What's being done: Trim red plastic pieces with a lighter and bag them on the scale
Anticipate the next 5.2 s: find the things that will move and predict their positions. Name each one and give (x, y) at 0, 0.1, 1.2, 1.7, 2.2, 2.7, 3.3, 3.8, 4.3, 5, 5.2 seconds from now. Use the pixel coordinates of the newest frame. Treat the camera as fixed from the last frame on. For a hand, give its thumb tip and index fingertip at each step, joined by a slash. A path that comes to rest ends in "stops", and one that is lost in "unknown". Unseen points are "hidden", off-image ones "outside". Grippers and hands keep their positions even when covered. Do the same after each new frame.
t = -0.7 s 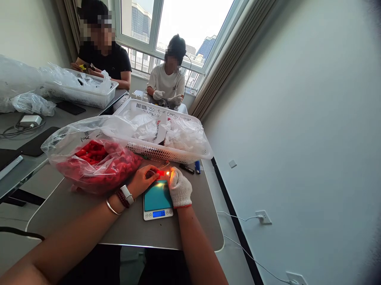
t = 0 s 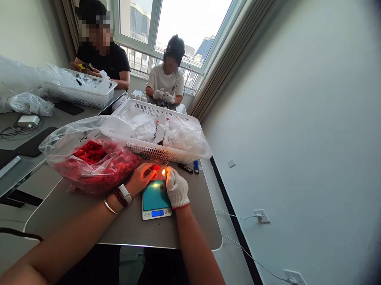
left hand: (157, 171)/(157, 168) (157, 171)/(157, 168) (158, 174)/(157, 170) (158, 174)/(156, 170) (158, 175)/(156, 171) (158, 176)/(156, 171) (158, 175)/(156, 171) (159, 173)/(156, 169) (158, 171)/(156, 168) (157, 171)/(155, 179) (158, 174)/(160, 173)
right hand: (172, 173)/(167, 168) (173, 173)/(168, 168) (171, 174)/(166, 169) (169, 176)/(167, 170) (170, 175)/(168, 169) (171, 174)/(167, 169) (170, 175)/(167, 171) (176, 171)/(177, 167) (165, 177)/(163, 172) (157, 182)/(155, 179) (160, 178)/(159, 178)

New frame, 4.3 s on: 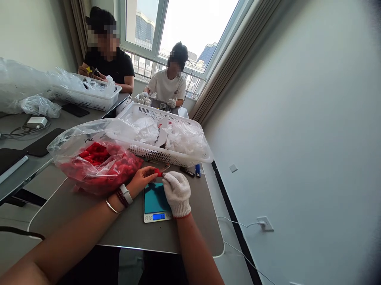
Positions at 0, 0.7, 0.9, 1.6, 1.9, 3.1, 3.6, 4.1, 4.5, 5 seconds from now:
small red plastic piece: (158, 173) (157, 178) (159, 174) (161, 175) (161, 177) (158, 180) (159, 181) (157, 181) (158, 181) (162, 176)
left hand: (160, 174)/(158, 171) (159, 174)/(157, 182) (160, 177)/(162, 175) (160, 176)/(159, 176) (159, 176)/(159, 179) (158, 174)/(154, 185) (160, 175)/(155, 186) (159, 174)/(154, 185) (159, 175)/(155, 185) (162, 179)/(165, 176)
right hand: (167, 179)/(165, 175) (159, 184)/(157, 181) (162, 181)/(161, 181) (164, 179)/(163, 179) (162, 180)/(161, 181) (160, 183)/(160, 183) (161, 184)/(159, 183) (159, 184)/(157, 183) (160, 184)/(157, 184) (166, 179)/(163, 179)

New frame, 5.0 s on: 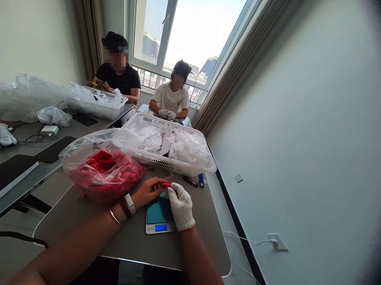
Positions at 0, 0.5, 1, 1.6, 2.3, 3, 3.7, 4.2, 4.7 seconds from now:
small red plastic piece: (166, 185) (163, 184) (162, 189) (163, 186) (163, 189) (160, 190) (163, 188) (163, 188) (159, 181)
left hand: (166, 188)/(168, 184) (164, 186)/(164, 186) (161, 186)/(160, 193) (164, 187)/(163, 188) (163, 185)/(161, 191) (163, 184)/(158, 194) (165, 187)/(163, 189) (164, 185)/(162, 191) (161, 182)/(162, 182)
right hand: (169, 188)/(167, 188) (167, 190)/(165, 190) (166, 191)/(164, 188) (165, 191)/(163, 189) (163, 192)/(161, 190) (162, 192)/(162, 192) (164, 192)/(163, 190) (165, 191)/(164, 191) (169, 189)/(168, 189)

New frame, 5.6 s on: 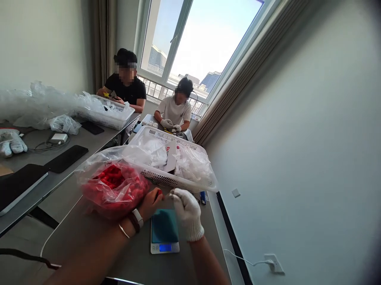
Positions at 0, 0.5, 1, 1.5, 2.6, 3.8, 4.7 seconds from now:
small red plastic piece: (161, 196) (165, 198) (170, 201) (177, 205) hidden hidden (192, 228)
translucent lighter: (173, 196) (176, 199) (179, 203) hidden hidden hidden hidden
small white bag: hidden (151, 140) (180, 136) (190, 195) (199, 253) (202, 254) (204, 209)
left hand: (163, 194)/(163, 198) (164, 193)/(168, 193) (165, 198)/(168, 200) (177, 209)/(174, 201) (208, 271)/(205, 220) (212, 275)/(200, 209) (178, 224)/(174, 227)
right hand: (174, 195)/(171, 192) (153, 139)/(152, 139) (187, 135)/(183, 133) (206, 214)/(204, 207) (220, 246)/(208, 233) (204, 241)/(192, 226) (226, 183)/(223, 185)

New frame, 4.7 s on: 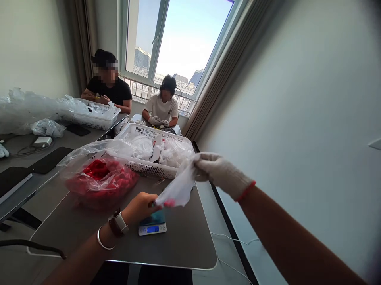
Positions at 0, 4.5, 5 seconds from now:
right hand: (192, 158)/(191, 161) (106, 173)/(103, 176) unknown

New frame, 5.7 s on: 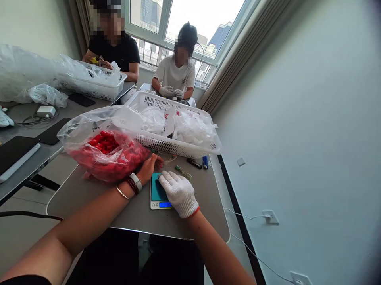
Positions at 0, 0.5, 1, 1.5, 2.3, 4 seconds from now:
small red plastic piece: hidden (166, 186) (166, 186) (167, 186) (173, 180) (169, 171)
left hand: (156, 151)/(165, 164) (166, 161)/(171, 171) (172, 177)/(167, 175) (171, 195)/(167, 182) (172, 181)/(172, 179) (169, 170)/(168, 175)
right hand: (163, 184)/(159, 178) (187, 175)/(184, 168) (180, 169)/(183, 163) (184, 166)/(186, 163) (189, 165)/(184, 163) (195, 162)/(183, 162)

